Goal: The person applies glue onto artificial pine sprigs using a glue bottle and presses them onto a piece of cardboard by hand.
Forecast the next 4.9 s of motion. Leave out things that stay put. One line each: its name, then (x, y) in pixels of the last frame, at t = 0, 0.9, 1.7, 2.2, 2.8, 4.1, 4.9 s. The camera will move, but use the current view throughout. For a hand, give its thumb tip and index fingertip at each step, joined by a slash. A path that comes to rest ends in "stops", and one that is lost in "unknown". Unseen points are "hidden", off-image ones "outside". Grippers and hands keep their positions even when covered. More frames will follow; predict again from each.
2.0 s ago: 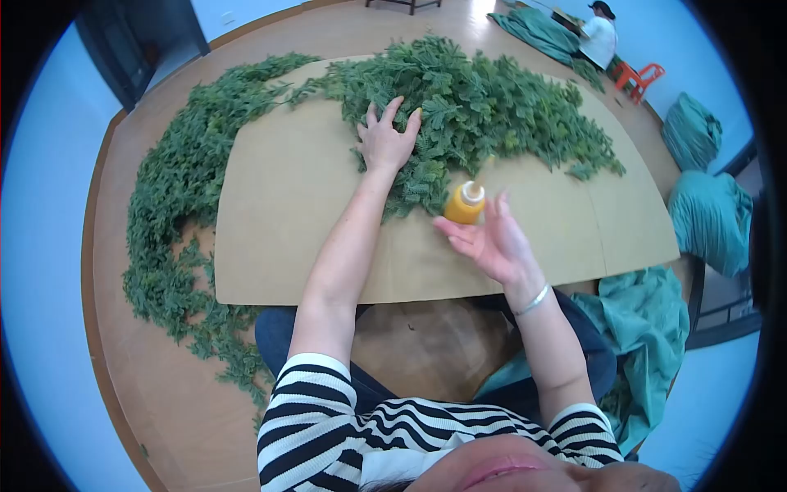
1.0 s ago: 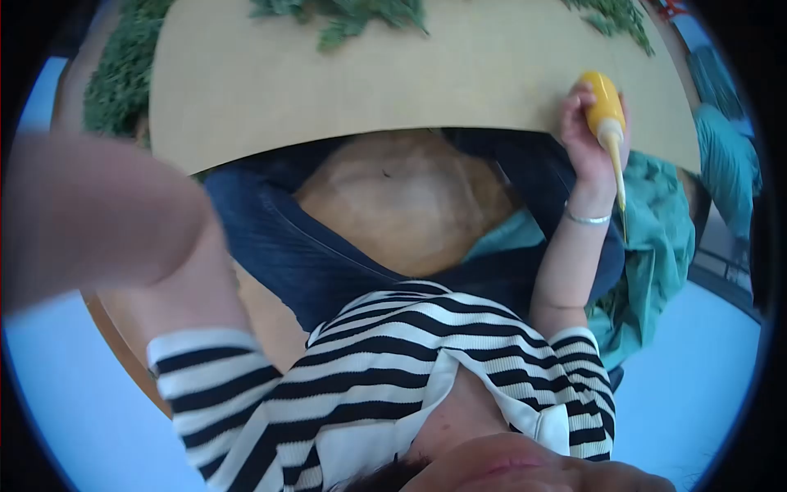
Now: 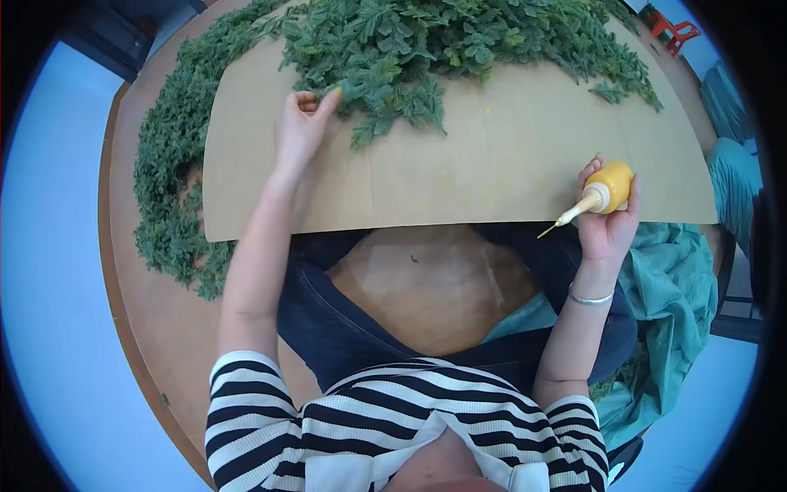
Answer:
yellow glue bottle: (609, 188) (642, 181) (498, 148) (455, 141) (418, 146) (488, 109) (692, 250)
artificial pine sprig: (373, 127) (373, 127) (411, 190) (410, 188) (407, 188) (403, 185) (543, 169)
left hand: (331, 97)/(312, 102) (378, 164)/(378, 148) (389, 214)/(388, 194) (390, 214)/(392, 196) (392, 211)/(392, 197) (392, 213)/(393, 197) (402, 121)/(418, 106)
right hand: (637, 177)/(607, 159) (683, 183)/(655, 151) (591, 161)/(539, 85) (518, 134)/(514, 73) (493, 176)/(481, 82) (522, 102)/(537, 64) (720, 320)/(728, 234)

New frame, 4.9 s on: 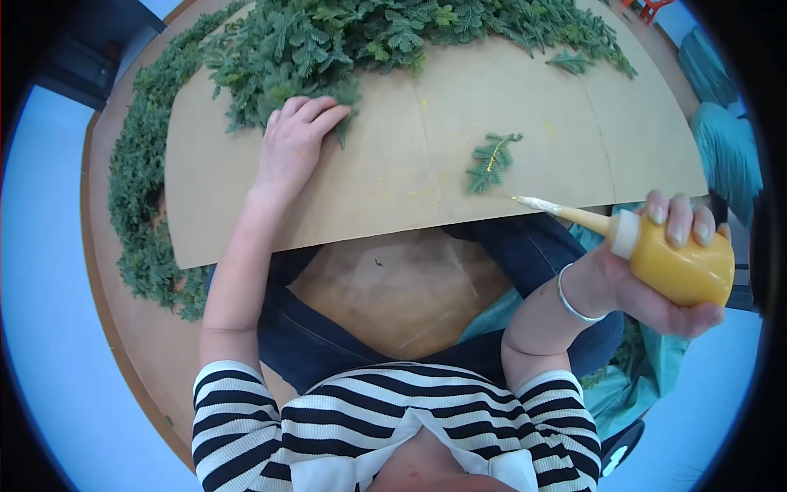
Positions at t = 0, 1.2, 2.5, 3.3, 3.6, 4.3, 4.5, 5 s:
yellow glue bottle: (676, 260) (588, 222) (539, 145) (628, 245) (469, 187) (443, 173) (465, 168) (508, 152)
artificial pine sprig: hidden (391, 197) (393, 194) (443, 154) stops
artificial pine sprig: hidden (326, 128) (326, 128) (359, 183) (364, 188) (372, 192) stops
left hand: (327, 131)/(341, 112) (363, 220)/(362, 194) (363, 214)/(363, 199) (338, 210)/(340, 189) (350, 208)/(336, 185) (350, 206)/(345, 192) stops
right hand: (710, 344)/(726, 235) (661, 282)/(658, 170) (587, 151)/(603, 108) (680, 322)/(690, 209) (563, 252)/(556, 119) (475, 202)/(525, 101) (504, 184)/(540, 102) (551, 151)/(572, 99)

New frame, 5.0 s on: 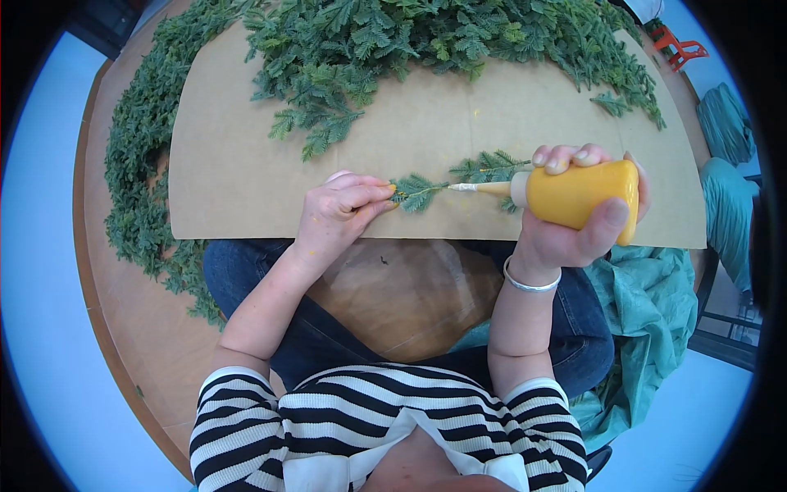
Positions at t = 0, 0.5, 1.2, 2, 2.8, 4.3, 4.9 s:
yellow glue bottle: (578, 196) (662, 275) (611, 261) (554, 211) (661, 268) (532, 177) (529, 123)
artificial pine sprig: (416, 193) (483, 151) (521, 139) stops
artificial pine sprig: hidden hidden (406, 199) (405, 199) (469, 187) (455, 197) (455, 197)
artificial pine sprig: hidden hidden hidden (351, 156) (351, 156) (384, 188) (385, 195)
left hand: (387, 204)/(387, 191) (462, 183)/(463, 149) (382, 223)/(383, 214) (383, 222)/(384, 213) (434, 217)/(434, 200) (364, 205)/(360, 193) (358, 203)/(360, 191)
right hand: (622, 209)/(638, 161) (687, 355)/(713, 269) (662, 340)/(682, 239) (604, 248)/(627, 175) (693, 328)/(700, 252) (587, 196)/(607, 130) (566, 109)/(586, 78)

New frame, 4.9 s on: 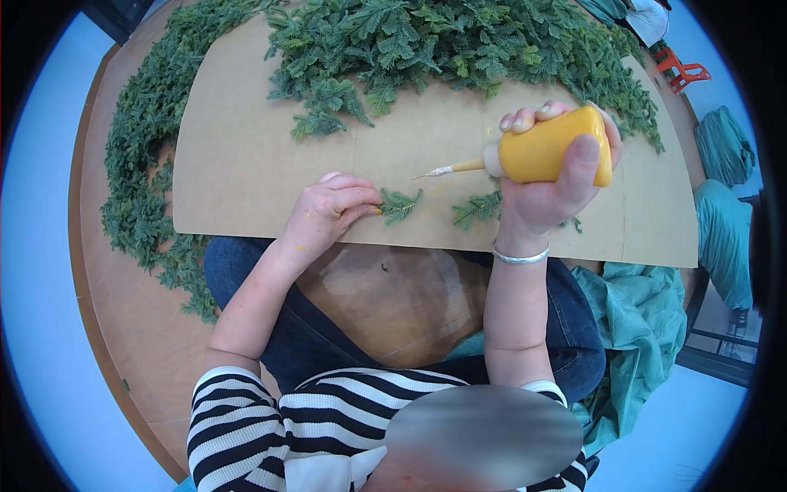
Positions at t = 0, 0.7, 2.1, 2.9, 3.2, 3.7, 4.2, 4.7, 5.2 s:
yellow glue bottle: (550, 149) (658, 284) (565, 248) (581, 233) (590, 227) (658, 311) (603, 297) (529, 230) (509, 212)
artificial pine sprig: (397, 204) (511, 209) (511, 209) (511, 209) (511, 209) (511, 209) hidden hidden hidden
artificial pine sprig: hidden (331, 110) (425, 229) (428, 232) (428, 229) (477, 230) stops
artificial pine sprig: hidden hidden (285, 147) (285, 147) (285, 147) (330, 171) (380, 201) (380, 215) (379, 213)
left hand: (373, 210)/(375, 198) (326, 120)/(340, 107) (391, 237)/(400, 220) (398, 237)/(411, 227) (395, 235)/(412, 226) (340, 147)/(327, 116) (377, 227)/(367, 203) (364, 231)/(363, 212) (367, 232)/(366, 212)
right hand: (586, 141)/(602, 111) (682, 353)/(704, 277) (622, 293)/(634, 207) (630, 259)/(632, 203) (633, 240)/(631, 199) (680, 371)/(693, 303) (645, 371)/(680, 269) (597, 290)/(608, 189) (569, 243)/(582, 163)

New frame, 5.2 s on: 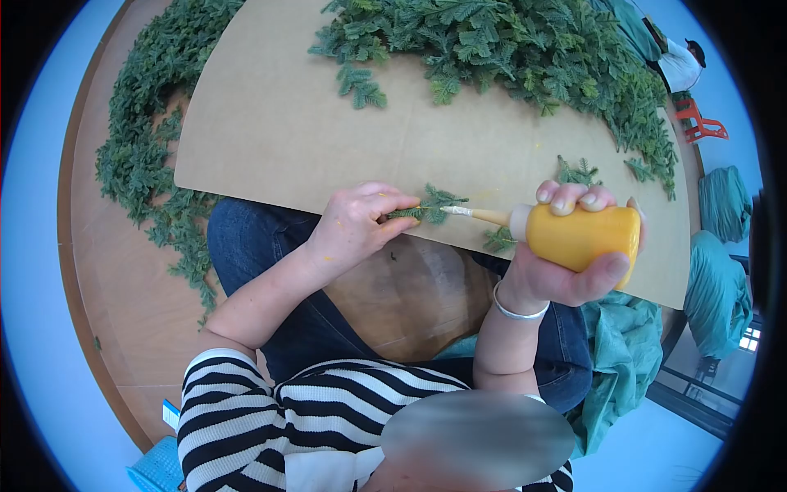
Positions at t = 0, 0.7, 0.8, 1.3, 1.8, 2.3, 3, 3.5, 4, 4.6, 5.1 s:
yellow glue bottle: (578, 236) (595, 230) (597, 233) (600, 237) (610, 233) (665, 339) (625, 301) (581, 252) (600, 244) (609, 228) (619, 229)
artificial pine sprig: (430, 205) (446, 209) (448, 210) (453, 207) (458, 206) (581, 223) (570, 233) hidden hidden hidden hidden
left hand: (411, 222)/(415, 201) (419, 225)/(420, 204) (421, 224)/(422, 203) (427, 227)/(427, 210) (428, 227)/(428, 210) (539, 204)/(552, 170) (414, 224)/(411, 211) (413, 226)/(409, 213) (423, 219)/(420, 211) stops
right hand: (628, 276)/(643, 210) (637, 249)/(643, 210) (639, 256)/(647, 215) (642, 263)/(652, 221) (650, 254)/(659, 219) (673, 401)/(694, 343) (654, 363)/(683, 292) (625, 296)/(645, 228) (643, 272)/(652, 222) (648, 248)/(653, 215) (654, 244)/(657, 224)

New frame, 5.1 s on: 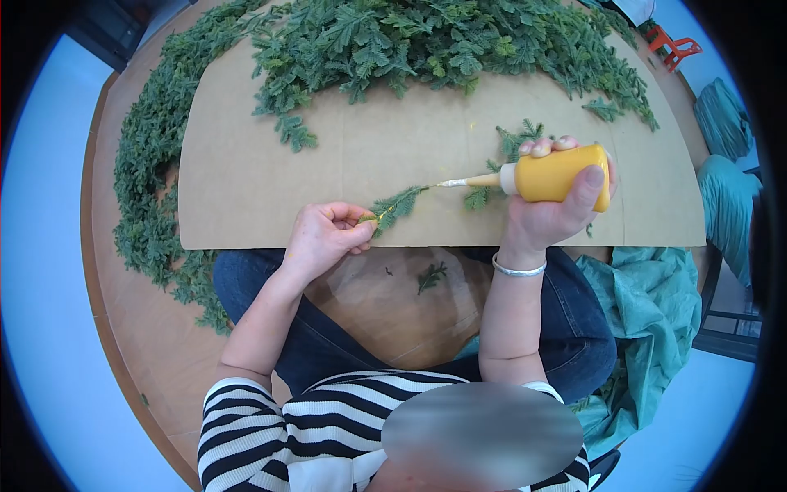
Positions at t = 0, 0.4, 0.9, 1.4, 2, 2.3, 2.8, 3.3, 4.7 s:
yellow glue bottle: (557, 175) (653, 273) (588, 254) (468, 182) (499, 156) (518, 151) (661, 250) (672, 423) outside
artificial pine sprig: (396, 205) (449, 177) (449, 177) (449, 177) (449, 177) (449, 177) (449, 177) (449, 177) hidden
artificial pine sprig: (294, 132) (294, 132) (381, 183) (387, 182) (391, 180) (392, 179) (395, 176) hidden hidden
left hand: (374, 225)/(372, 220) (322, 127)/(300, 125) (357, 207)/(349, 178) (369, 204)/(353, 181) (366, 200)/(355, 182) (367, 201)/(355, 182) (391, 172)/(384, 134) (430, 300)/(446, 284) (654, 373)/(668, 358)
right hand: (599, 174)/(608, 153) (681, 351)/(695, 266) (655, 345)/(650, 224) (502, 199)/(553, 123) (529, 151)/(570, 115) (554, 147)/(576, 117) (710, 304)/(698, 233) (674, 472)/(705, 416) outside

